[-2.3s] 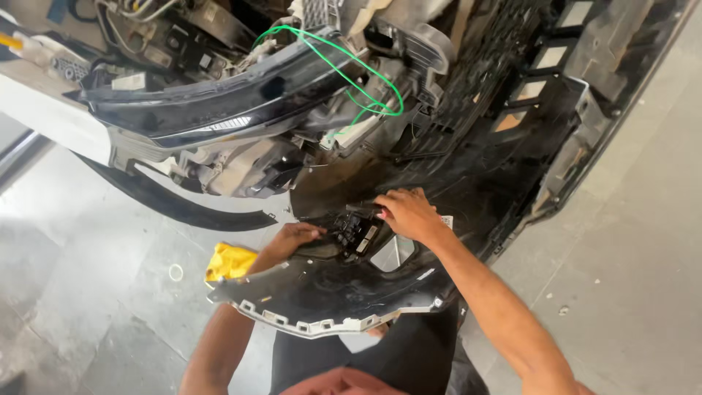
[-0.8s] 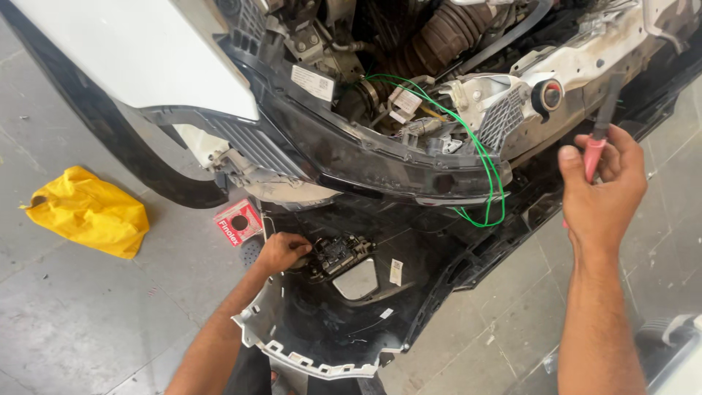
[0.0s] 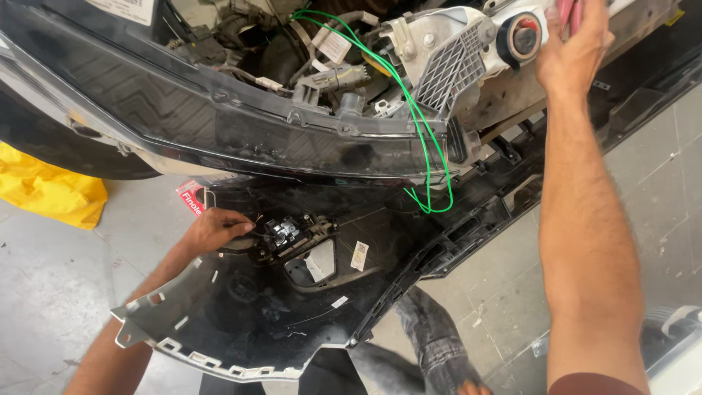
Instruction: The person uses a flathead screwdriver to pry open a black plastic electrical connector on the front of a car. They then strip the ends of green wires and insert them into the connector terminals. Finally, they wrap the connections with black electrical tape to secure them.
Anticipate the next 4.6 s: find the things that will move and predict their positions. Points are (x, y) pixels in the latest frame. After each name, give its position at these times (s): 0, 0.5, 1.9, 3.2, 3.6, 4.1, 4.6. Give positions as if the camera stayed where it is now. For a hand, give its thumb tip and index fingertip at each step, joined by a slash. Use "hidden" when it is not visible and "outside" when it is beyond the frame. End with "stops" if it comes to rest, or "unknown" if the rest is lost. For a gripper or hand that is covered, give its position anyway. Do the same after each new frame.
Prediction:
red-handled wire stripper: (569, 13) (563, 33) hidden hidden hidden hidden hidden
green wire: (419, 118) (419, 118) (340, 242) (291, 247) (326, 234) (307, 232) (299, 233)
green wire: (423, 148) (423, 148) (343, 203) (311, 215) (328, 214) (318, 230) (310, 233)
left hand: (249, 227)/(250, 223) (254, 225)/(256, 220) (278, 215)/(284, 213) (282, 222)/(285, 219) (284, 222)/(285, 223) (282, 226)/(289, 223) (284, 222)/(291, 220)
right hand: (551, 20)/outside (575, 58)/(564, 48) (326, 225)/(336, 214) (286, 239)/(289, 233) (307, 240)/(307, 236) (303, 235)/(325, 256) (295, 243)/(313, 265)

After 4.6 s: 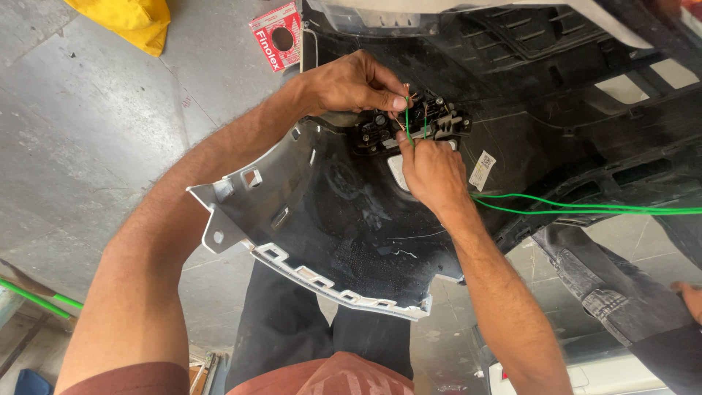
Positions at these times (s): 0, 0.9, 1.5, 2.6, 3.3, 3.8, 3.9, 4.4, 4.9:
green wire: (408, 123) (399, 164) (407, 145) (406, 146) (404, 157) (405, 156) (405, 157) (399, 152) (406, 153)
green wire: (426, 127) (560, 150) hidden hidden hidden hidden hidden hidden hidden
left hand: (404, 107)/(409, 104) (398, 122)/(396, 122) (397, 125)/(396, 119) (393, 130)/(391, 125) (385, 138)/(385, 132) (388, 137)/(389, 130) (387, 137)/(386, 130) stops
right hand: (403, 136)/(414, 165) (411, 119)/(410, 104) (412, 120)/(398, 109) (414, 113)/(402, 108) (402, 123)/(398, 117) (407, 120)/(404, 114) (406, 122)/(401, 115) (407, 129)/(399, 134) (406, 128)/(410, 119)

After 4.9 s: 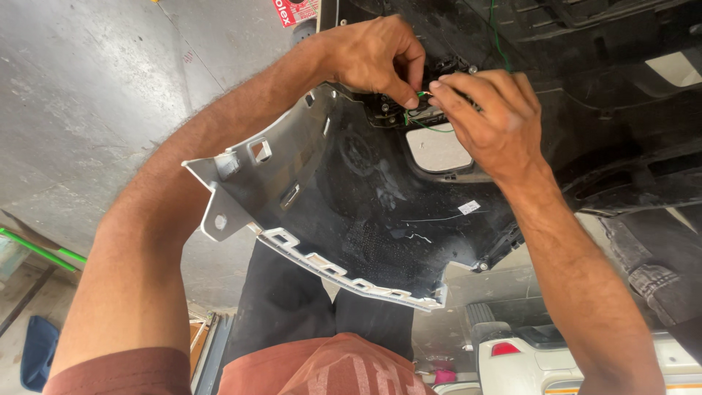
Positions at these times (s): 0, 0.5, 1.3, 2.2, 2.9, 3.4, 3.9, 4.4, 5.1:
green wire: (428, 127) (430, 127) (428, 127) (404, 118) (399, 109) (393, 112) (426, 128) (423, 127) (493, 106)
left hand: (410, 107)/(406, 94) (411, 103)/(408, 91) (409, 103)/(406, 91) (403, 103)/(399, 89) (402, 98)/(398, 87) (393, 102)/(389, 93) (387, 74)/(378, 66) (369, 72)/(374, 64) (403, 69)/(403, 64)
right hand: (431, 99)/(437, 89) (449, 83)/(448, 72) (456, 88)/(457, 65) (428, 100)/(437, 83) (431, 97)/(436, 72) (417, 85)/(419, 81) (521, 16)/(523, 11) outside (454, 156)/(456, 137)

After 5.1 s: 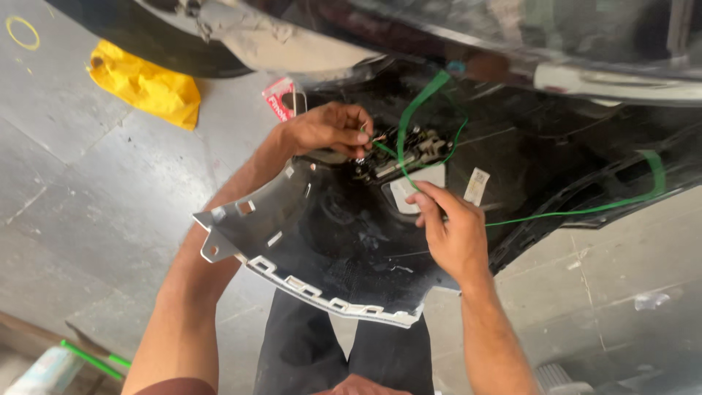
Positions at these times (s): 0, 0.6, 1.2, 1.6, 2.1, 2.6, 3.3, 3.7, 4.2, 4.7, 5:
green wire: (448, 151) (428, 161) (443, 107) (436, 109) (428, 104) (417, 111) (426, 109) stops
green wire: (415, 187) (368, 218) (353, 197) (350, 187) (351, 185) (357, 177) stops
left hand: (367, 139)/(369, 135) (375, 144)/(377, 137) (377, 154)/(380, 148) (382, 157)/(386, 152) (387, 150)/(389, 143) (392, 152)/(390, 151) (381, 136)/(391, 131) (382, 143)/(389, 141) (389, 156)/(385, 152) (392, 148)/(388, 147) (390, 146)/(386, 146)
right hand: (420, 195)/(419, 180) (379, 224)/(379, 217) (398, 154)/(394, 133) (391, 169)/(383, 146) (392, 155)/(399, 147) (400, 152)/(407, 145) (404, 146)/(402, 130) (403, 148)/(402, 139) (405, 150)/(409, 156) (406, 152)/(404, 139) (397, 149)/(399, 144)

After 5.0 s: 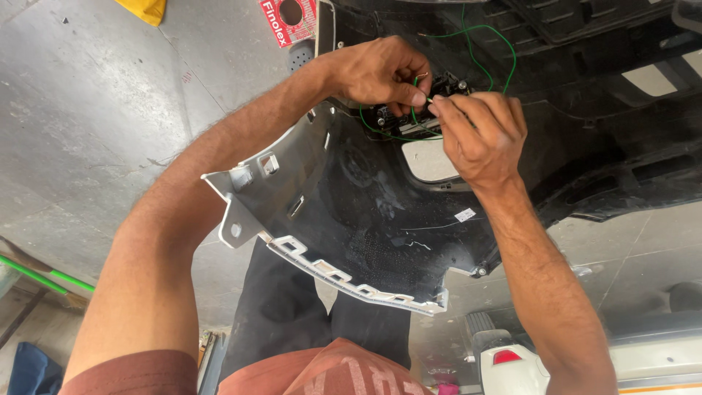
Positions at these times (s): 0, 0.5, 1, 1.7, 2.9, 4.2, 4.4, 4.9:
right hand: (431, 106)/(436, 100) (447, 101)/(433, 110) (435, 102)/(439, 93) (429, 106)/(430, 103) (445, 90)/(438, 89) (425, 110)/(432, 102) (425, 110)/(432, 105) (449, 99)/(447, 91)

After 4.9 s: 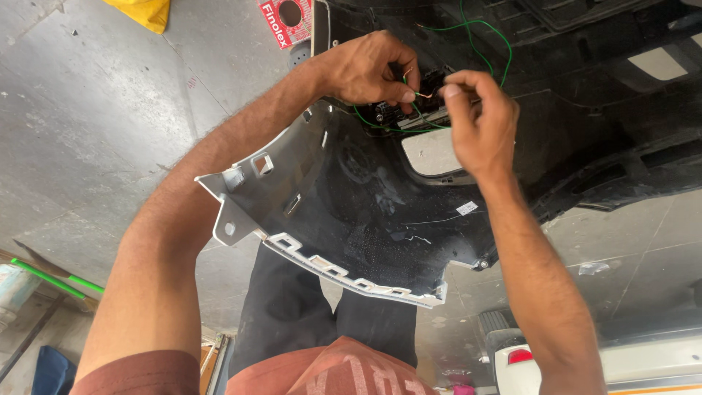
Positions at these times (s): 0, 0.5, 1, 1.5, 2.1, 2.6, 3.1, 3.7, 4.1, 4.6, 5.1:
left hand: (411, 97)/(408, 92) (410, 98)/(407, 93) (410, 97)/(406, 93) (412, 95)/(406, 92) (408, 103)/(405, 99) (412, 94)/(406, 91) (413, 96)/(406, 90) (415, 92)/(409, 91) (415, 92)/(410, 88) (414, 86)/(421, 77) (414, 71)/(412, 68)
right hand: (448, 91)/(445, 83) (426, 100)/(427, 95) (441, 94)/(437, 84) (431, 99)/(427, 95) (427, 91)/(422, 101) (424, 99)/(433, 84) (426, 97)/(428, 95) (439, 98)/(441, 84) (427, 92)/(430, 88) (436, 89)/(432, 96) (444, 92)/(438, 100)

